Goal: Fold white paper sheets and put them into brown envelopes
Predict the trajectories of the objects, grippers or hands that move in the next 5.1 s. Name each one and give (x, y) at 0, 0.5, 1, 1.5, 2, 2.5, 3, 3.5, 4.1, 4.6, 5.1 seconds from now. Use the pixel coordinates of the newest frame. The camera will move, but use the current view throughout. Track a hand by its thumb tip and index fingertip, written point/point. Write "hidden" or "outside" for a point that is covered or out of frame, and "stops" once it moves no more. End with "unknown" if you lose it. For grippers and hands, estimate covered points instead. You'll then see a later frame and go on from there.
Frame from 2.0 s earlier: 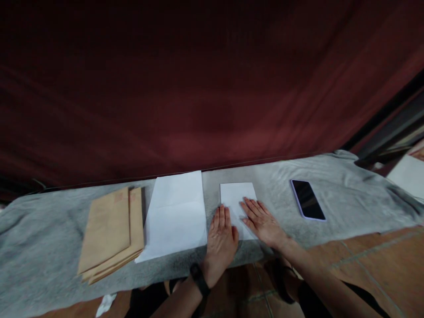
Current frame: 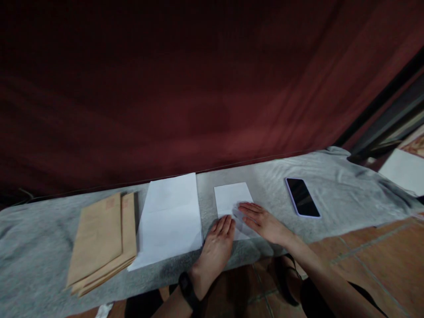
folded white paper sheet: (236, 210) (237, 212) (235, 214) (239, 212) (239, 217) (241, 218) (241, 218) stops
left hand: (228, 238)/(236, 224) (220, 213)/(215, 203) (224, 207)/(222, 199) (219, 229)/(235, 226) (231, 250)/(243, 229) (241, 254)/(248, 233) (241, 257)/(248, 233) (243, 253)/(248, 233) (237, 245)/(241, 239) (233, 256)/(239, 239) (236, 246)/(241, 229)
right hand: (245, 221)/(238, 210) (255, 203)/(250, 194) (249, 199)/(249, 192) (255, 222)/(243, 210) (271, 238)/(248, 230) (267, 235)/(249, 229) (268, 235)/(250, 230) (261, 233)/(253, 233) (259, 234)/(250, 228) (259, 233)/(253, 233) (257, 228)/(251, 227)

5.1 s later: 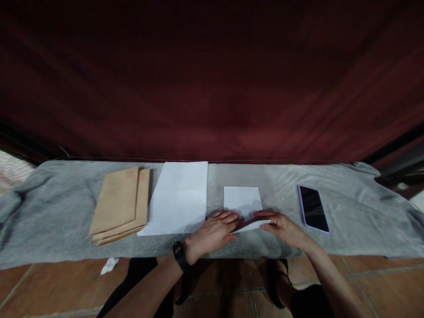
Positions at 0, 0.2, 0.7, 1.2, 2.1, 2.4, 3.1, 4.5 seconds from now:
folded white paper sheet: (244, 211) (244, 211) (243, 211) (243, 206) (240, 199) stops
left hand: (236, 238)/(244, 224) (233, 240)/(242, 227) (231, 236)/(237, 230) (231, 213)/(230, 217) (226, 197)/(224, 194) (225, 195)/(223, 193) stops
right hand: (260, 227)/(254, 225) (261, 228)/(255, 226) (262, 227)/(256, 227) (260, 212)/(258, 217) (256, 197)/(259, 197) (257, 196)/(258, 191) (242, 211)/(240, 199) (239, 205)/(241, 191)

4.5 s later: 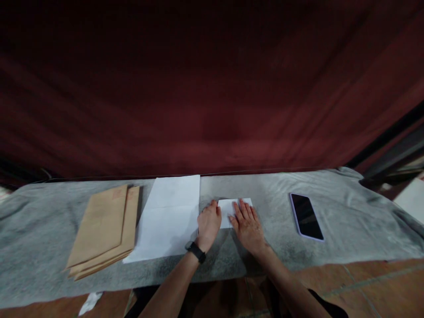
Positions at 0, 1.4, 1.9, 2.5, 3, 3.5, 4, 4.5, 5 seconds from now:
left hand: (217, 208)/(217, 206) (216, 208)/(216, 204) (216, 208)/(215, 205) (221, 212)/(220, 216) (222, 217)/(220, 219) (226, 214)/(224, 214) (220, 231)/(231, 225) (229, 235)/(229, 241) (223, 218)/(224, 220)
right hand: (233, 219)/(234, 204) (240, 221)/(237, 207) (245, 218)/(244, 204) (248, 215)/(249, 202) (248, 215)/(248, 203) (252, 208)/(253, 196) (256, 227)/(251, 225) (260, 233)/(257, 234) (254, 216)/(255, 217)

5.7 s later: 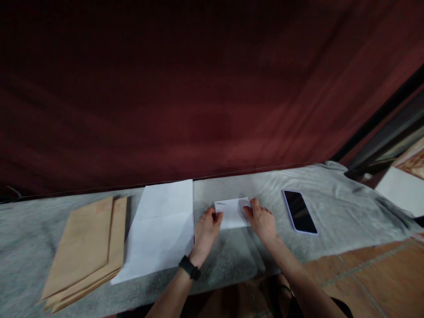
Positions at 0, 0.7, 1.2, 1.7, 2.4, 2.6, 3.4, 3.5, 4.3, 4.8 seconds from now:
left hand: (220, 214)/(218, 216) (217, 216)/(217, 218) (217, 215)/(216, 215) (217, 214)/(215, 212) (226, 222)/(230, 213) (231, 225)/(235, 212) (231, 227)/(231, 211) (231, 227)/(228, 210) (226, 222)/(225, 208) (216, 208)/(214, 203)
right hand: (247, 208)/(251, 206) (240, 216)/(236, 208) (235, 221)/(235, 208) (233, 222)/(236, 207) (236, 222)/(236, 207) (237, 221)/(237, 207) (243, 221)/(239, 206) (239, 224)/(235, 209) (242, 219)/(243, 202) (255, 204)/(249, 196)

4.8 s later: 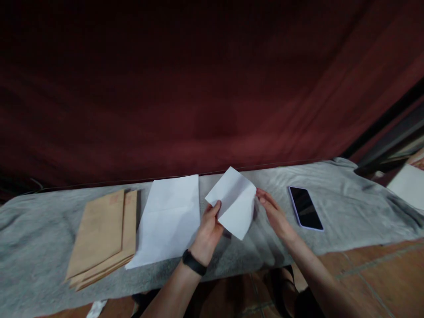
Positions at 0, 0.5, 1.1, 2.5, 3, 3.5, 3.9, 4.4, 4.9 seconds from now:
folded white paper sheet: (233, 202) (243, 206) (241, 215) stops
left hand: (223, 202)/(220, 198) (220, 211)/(215, 208) (222, 230)/(225, 218) (250, 233)/(246, 211) (252, 238)/(246, 213) (251, 237)/(250, 219) (257, 254)/(253, 229) (247, 250)/(243, 228) (231, 229)/(231, 212)
right hand: (261, 199)/(255, 192) (265, 199)/(264, 198) (257, 204)/(252, 193) (262, 208)/(262, 198) (264, 208)/(262, 204) (249, 208)/(244, 201) (239, 213)/(234, 202) (241, 223)/(235, 209) (240, 256)/(235, 233)

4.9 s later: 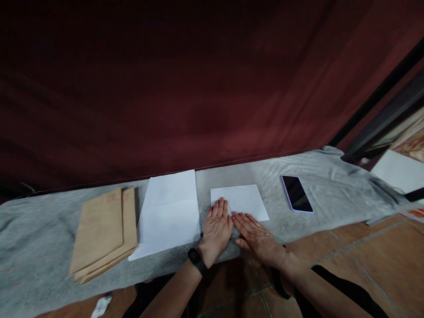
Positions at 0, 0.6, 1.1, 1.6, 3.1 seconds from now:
left hand: (228, 217)/(227, 203) (241, 213)/(240, 198) (239, 214)/(235, 200) (245, 213)/(240, 199) (243, 214)/(239, 198)
right hand: (237, 241)/(232, 220) (255, 212)/(253, 199) (259, 197)/(255, 196) (257, 195)/(255, 196) (249, 195)/(246, 187)

